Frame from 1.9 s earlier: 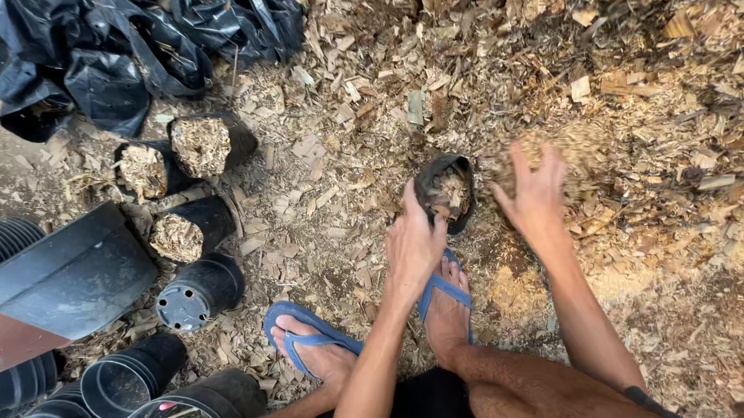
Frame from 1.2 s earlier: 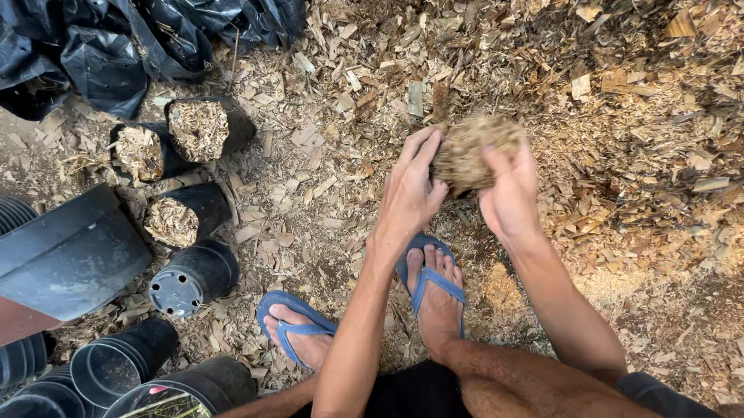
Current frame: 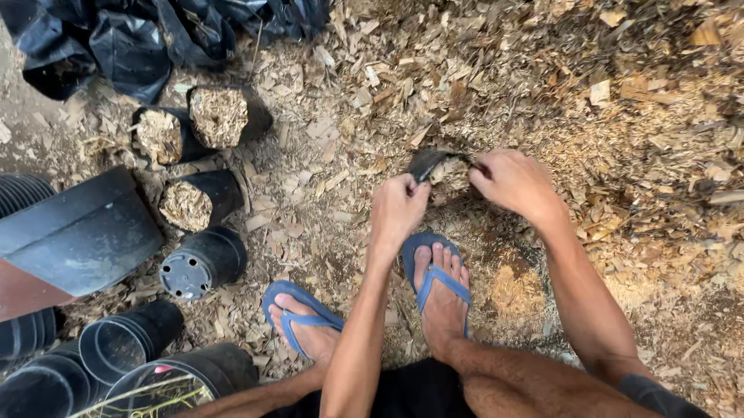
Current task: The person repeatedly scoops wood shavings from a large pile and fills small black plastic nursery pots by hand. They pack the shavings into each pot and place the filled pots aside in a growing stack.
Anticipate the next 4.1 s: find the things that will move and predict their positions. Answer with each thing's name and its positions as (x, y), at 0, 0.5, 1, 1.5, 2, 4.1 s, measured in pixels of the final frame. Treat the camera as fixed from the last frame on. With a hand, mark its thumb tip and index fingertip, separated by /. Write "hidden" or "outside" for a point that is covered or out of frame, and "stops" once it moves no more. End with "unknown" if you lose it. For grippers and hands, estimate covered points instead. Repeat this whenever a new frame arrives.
small black plastic nursery bag: (443, 172) (462, 159) (444, 175) (440, 173) (445, 177) (463, 148)
left hand: (424, 188)/(419, 201) (422, 172)/(417, 155) (434, 194)/(410, 183) (417, 199)/(406, 203) (425, 190)/(405, 185) (449, 174)/(450, 124)
right hand: (478, 171)/(485, 174) (499, 163)/(491, 147) (484, 195)/(484, 180) (477, 186)/(483, 180) (515, 133)/(519, 132) (543, 105)/(527, 84)

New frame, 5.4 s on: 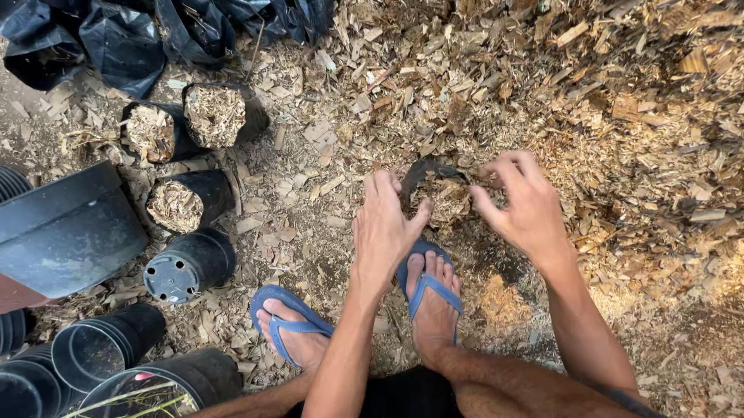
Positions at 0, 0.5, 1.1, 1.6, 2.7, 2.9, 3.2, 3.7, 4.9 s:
small black plastic nursery bag: (436, 188) (432, 196) (437, 194) (433, 196) (431, 196) (431, 200) (432, 205) (428, 203) (388, 196)
left hand: (422, 204)/(392, 194) (409, 205)/(396, 217) (435, 214)/(404, 205) (418, 216)/(394, 205) (411, 217)/(398, 227) (406, 209)/(395, 220) (402, 203)/(392, 212) (397, 213)/(386, 228) (369, 197)/(361, 180)
right hand: (473, 194)/(485, 177) (469, 200)/(480, 207) (473, 197)/(481, 207) (487, 174)/(497, 135) (461, 202)/(464, 187) (466, 205)/(474, 200) (462, 209)/(475, 215) (467, 208)/(468, 203) (431, 201)/(431, 177)

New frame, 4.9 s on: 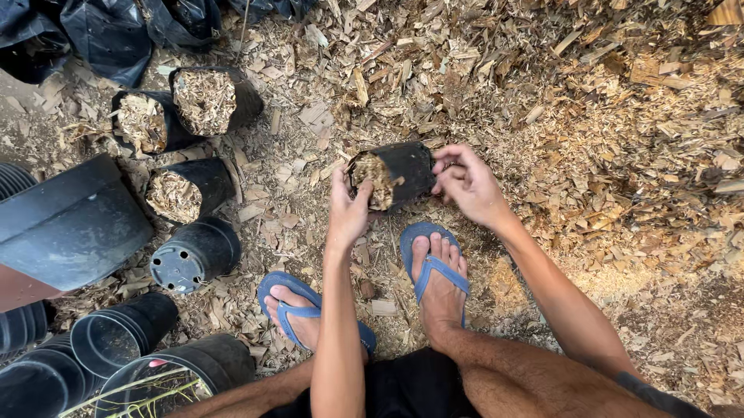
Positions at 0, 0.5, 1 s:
small black plastic nursery bag: (391, 176) (392, 183) (413, 191)
left hand: (370, 178)/(362, 160) (364, 192)/(358, 159) (388, 186)/(379, 170)
right hand: (435, 179)/(434, 154) (434, 184)/(435, 164) (457, 193)/(441, 156)

